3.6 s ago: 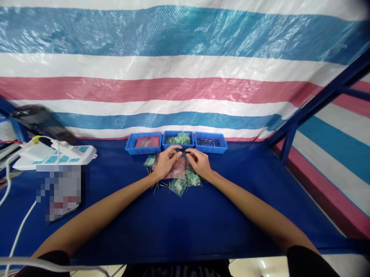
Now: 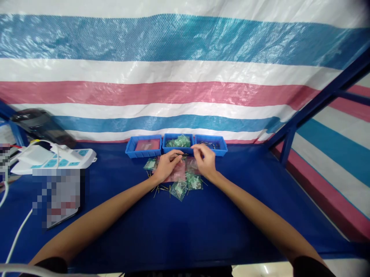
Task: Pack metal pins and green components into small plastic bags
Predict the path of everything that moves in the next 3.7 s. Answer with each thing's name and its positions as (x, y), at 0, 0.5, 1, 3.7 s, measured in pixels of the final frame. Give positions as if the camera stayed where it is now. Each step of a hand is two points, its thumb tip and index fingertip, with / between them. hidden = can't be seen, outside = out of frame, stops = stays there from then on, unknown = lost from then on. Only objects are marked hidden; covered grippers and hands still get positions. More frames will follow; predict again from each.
dark metal pin: (183, 155) (183, 156) (199, 144) hidden
left hand: (182, 156)/(183, 154) (183, 157)/(184, 154) (180, 151)/(183, 154) (171, 166)/(170, 169)
right hand: (197, 148)/(192, 147) (185, 160)/(182, 160) (200, 143)/(198, 148) (183, 164)/(181, 164)

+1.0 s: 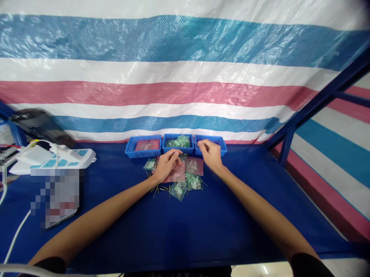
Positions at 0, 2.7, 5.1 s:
pink plastic bag: (176, 172) (174, 170) (182, 157)
left hand: (179, 151)/(182, 154) (171, 166)/(169, 169) (184, 161)/(182, 165)
right hand: (200, 143)/(198, 148) (183, 164)/(180, 164) unknown

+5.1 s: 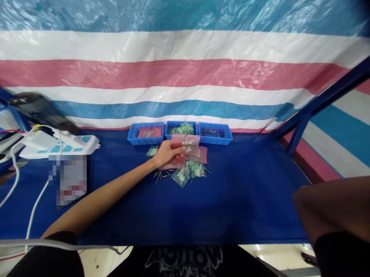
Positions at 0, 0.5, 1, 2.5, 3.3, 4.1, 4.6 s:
pink plastic bag: (186, 145) (186, 148) (186, 148) (186, 143) (150, 129) (153, 132) (148, 133)
left hand: (187, 150)/(186, 153) (187, 151)/(184, 156) (187, 151)/(184, 156) (184, 144)/(184, 149) (147, 127)/(141, 114) (157, 131)/(156, 128) (171, 187)/(174, 156)

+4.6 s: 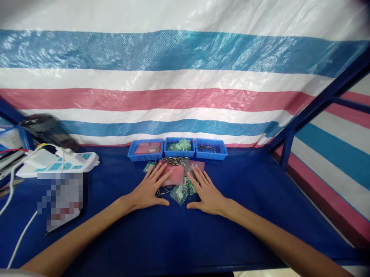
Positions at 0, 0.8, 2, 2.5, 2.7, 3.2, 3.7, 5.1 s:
small bag of green components: (192, 185) (190, 180) (187, 154) (186, 152) (180, 148) (181, 147) (183, 146) (184, 155)
small bag of green components: (180, 194) (180, 184) (179, 188) stops
thin metal pin: hidden hidden (199, 202) (199, 202) (199, 202) (186, 211) (191, 147) hidden
left hand: (169, 204)/(173, 171) (177, 192)/(175, 168) (184, 154)/(184, 155) (186, 155)/(180, 157) (181, 151)/(175, 155) (182, 150)/(176, 152) (182, 148)/(179, 151) (184, 156)/(181, 159)
right hand: (186, 208)/(187, 173) (188, 190)/(189, 168) (191, 154)/(189, 155) (195, 153)/(193, 154) (195, 184)/(194, 182) (194, 202)/(193, 207) (192, 151)/(191, 149) (188, 156)/(191, 161)

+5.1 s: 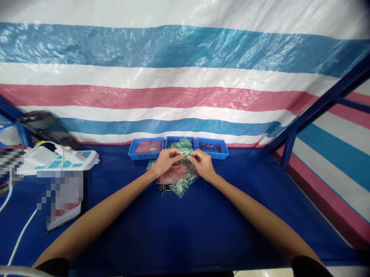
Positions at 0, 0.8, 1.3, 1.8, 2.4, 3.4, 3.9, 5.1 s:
right hand: (189, 156)/(193, 161) (191, 160)/(192, 164) (191, 160)/(195, 166) (190, 162)/(191, 166) (192, 160)/(193, 166) (189, 164)/(192, 169) (190, 161)/(191, 166) (190, 162)/(191, 164)

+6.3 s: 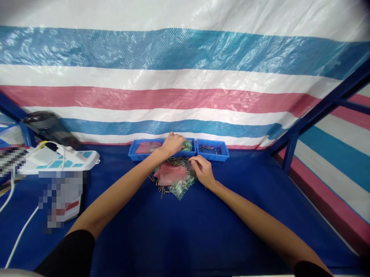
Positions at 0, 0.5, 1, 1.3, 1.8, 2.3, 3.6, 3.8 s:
left hand: (184, 145)/(185, 142) (171, 159)/(173, 160) (171, 158)/(171, 161) (180, 159)/(180, 160) (184, 159)/(184, 158) (184, 160)/(183, 160) (181, 157)/(184, 155) (183, 159)/(187, 157)

